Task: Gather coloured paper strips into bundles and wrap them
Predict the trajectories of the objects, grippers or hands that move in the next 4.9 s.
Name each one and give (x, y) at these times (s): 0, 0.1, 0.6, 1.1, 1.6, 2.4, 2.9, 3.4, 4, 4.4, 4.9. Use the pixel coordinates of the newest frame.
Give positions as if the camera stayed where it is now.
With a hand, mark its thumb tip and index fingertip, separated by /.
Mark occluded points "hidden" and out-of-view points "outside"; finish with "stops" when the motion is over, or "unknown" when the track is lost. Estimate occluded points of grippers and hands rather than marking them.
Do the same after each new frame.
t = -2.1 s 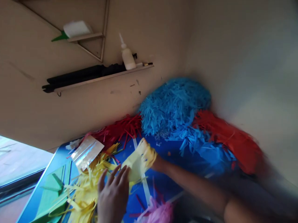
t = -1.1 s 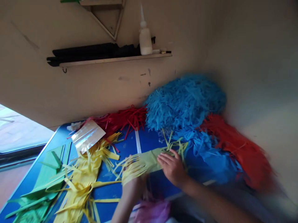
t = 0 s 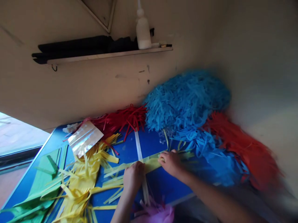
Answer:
yellow fringed paper strip bundle: (151, 163) (151, 162) (152, 161) (152, 161) (156, 158) (151, 158) (151, 159) (151, 158) (150, 159) (150, 160) (152, 161)
left hand: (142, 163)/(143, 168) (142, 162)/(143, 167) (143, 161)/(144, 165) (143, 159)/(143, 164) (146, 163)/(150, 163) (144, 165)/(146, 164) (143, 159)/(142, 165) (141, 159)/(141, 165) (146, 162)/(147, 162) (143, 164)/(148, 164) (142, 164)/(143, 166)
right hand: (160, 157)/(161, 160) (160, 157)/(161, 160) (160, 156)/(162, 160) (160, 155)/(163, 159) (165, 154)/(162, 151) (158, 158)/(159, 158) (156, 153)/(158, 156) (156, 153)/(158, 155) (155, 158)/(156, 160) (157, 158)/(157, 160) (161, 156)/(163, 157)

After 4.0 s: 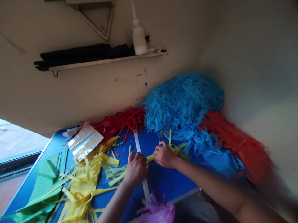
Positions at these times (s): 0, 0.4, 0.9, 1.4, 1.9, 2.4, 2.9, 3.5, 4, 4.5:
yellow fringed paper strip bundle: (150, 159) (150, 160) (152, 161) (151, 160) (150, 160) (151, 159) (150, 161) (150, 160) (152, 178) (154, 190)
left hand: (146, 162)/(147, 162) (143, 164)/(148, 164) (142, 164)/(143, 166) (144, 164)/(150, 165) (148, 162)/(150, 161) (142, 164)/(147, 164) (143, 163)/(143, 164) (144, 164)/(151, 166) (146, 174)/(152, 174) (149, 180)/(151, 180)
right hand: (154, 157)/(156, 159) (156, 157)/(156, 160) (161, 155)/(163, 156) (156, 159)/(157, 160) (153, 158)/(155, 158) (158, 156)/(159, 156) (157, 157)/(159, 157) (152, 160)/(153, 163) (149, 178)/(149, 179) (151, 179)/(154, 175)

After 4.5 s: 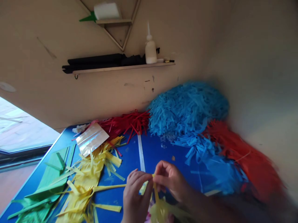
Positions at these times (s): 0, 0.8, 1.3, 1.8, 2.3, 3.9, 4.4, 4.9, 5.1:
yellow fringed paper strip bundle: (155, 189) (133, 195) (148, 200) (149, 205) (152, 209) hidden hidden (169, 186) (157, 202)
thin white string: hidden hidden hidden hidden hidden hidden (198, 163) (174, 160) (165, 166)
left hand: (151, 179)/(152, 179) (120, 171)/(121, 172) (152, 174)/(151, 175) (152, 178)/(153, 180) (153, 177)/(154, 180) unknown
right hand: (153, 177)/(155, 175) (168, 146)/(165, 145) (154, 174)/(154, 172) (156, 175)/(155, 170) (156, 176)/(156, 174) (179, 156)/(178, 152) (251, 144)/(251, 148) (175, 166)/(174, 169) (169, 150)/(167, 154)

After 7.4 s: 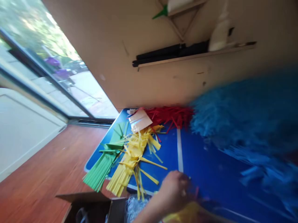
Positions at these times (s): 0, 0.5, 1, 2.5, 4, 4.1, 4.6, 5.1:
yellow fringed paper strip bundle: (186, 214) (176, 192) stops
green fringed paper strip bundle: (111, 152) (112, 153) (108, 152) (115, 106) (191, 150) (198, 155) (198, 160) (197, 158)
left hand: (190, 192)/(188, 187) (121, 146)/(119, 146) (113, 144)/(112, 144) (116, 97)/(120, 97) (173, 158)/(182, 155) (179, 163)/(188, 161) (183, 166)/(188, 169) (182, 157)/(179, 162)

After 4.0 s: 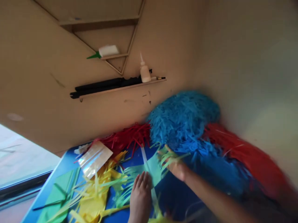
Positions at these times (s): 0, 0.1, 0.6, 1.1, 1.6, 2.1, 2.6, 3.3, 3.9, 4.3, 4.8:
green fringed paper strip bundle: (152, 170) (160, 172) (162, 177) (162, 177) (162, 177) (165, 173) (164, 174) (164, 176) (163, 175) (162, 175) (163, 173)
left hand: (143, 187)/(151, 177) (152, 188)/(159, 180) (155, 190)/(161, 190) (152, 179)/(152, 187) (153, 177)/(151, 186) (157, 185)/(161, 183) (156, 183)/(161, 179) (157, 181)/(160, 181) (155, 176)/(154, 181) (154, 176)/(153, 181) (158, 179)/(161, 178)
right hand: (166, 152)/(161, 151) (186, 147)/(180, 146) (172, 180)/(170, 183) (169, 170)/(171, 172) (171, 171)/(173, 173) (172, 166)/(170, 166) (175, 173)/(170, 172) (172, 174)/(172, 176) (170, 169)/(173, 171) (170, 169)/(173, 170) (168, 173)/(170, 175)

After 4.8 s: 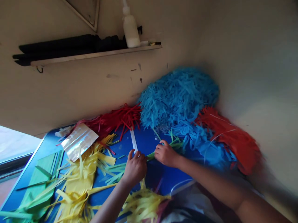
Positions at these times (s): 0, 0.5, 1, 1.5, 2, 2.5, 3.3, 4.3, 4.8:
green fringed paper strip bundle: (150, 156) (150, 157) (150, 157) (148, 157) (149, 156) (149, 157) (148, 157) (140, 180) hidden
left hand: (145, 162)/(148, 161) (140, 163)/(145, 163) (141, 160)/(141, 163) (141, 160)/(146, 161) (146, 157)/(147, 158) (140, 162)/(141, 163) (145, 160)/(149, 161) (133, 179)/(137, 176) unknown
right hand: (156, 156)/(157, 158) (156, 154)/(158, 155) (159, 151)/(161, 152) (156, 154)/(156, 153) (150, 155)/(151, 154) (158, 153)/(159, 153) (150, 155)/(152, 157) (138, 175)/(142, 174) (151, 170)/(149, 164)

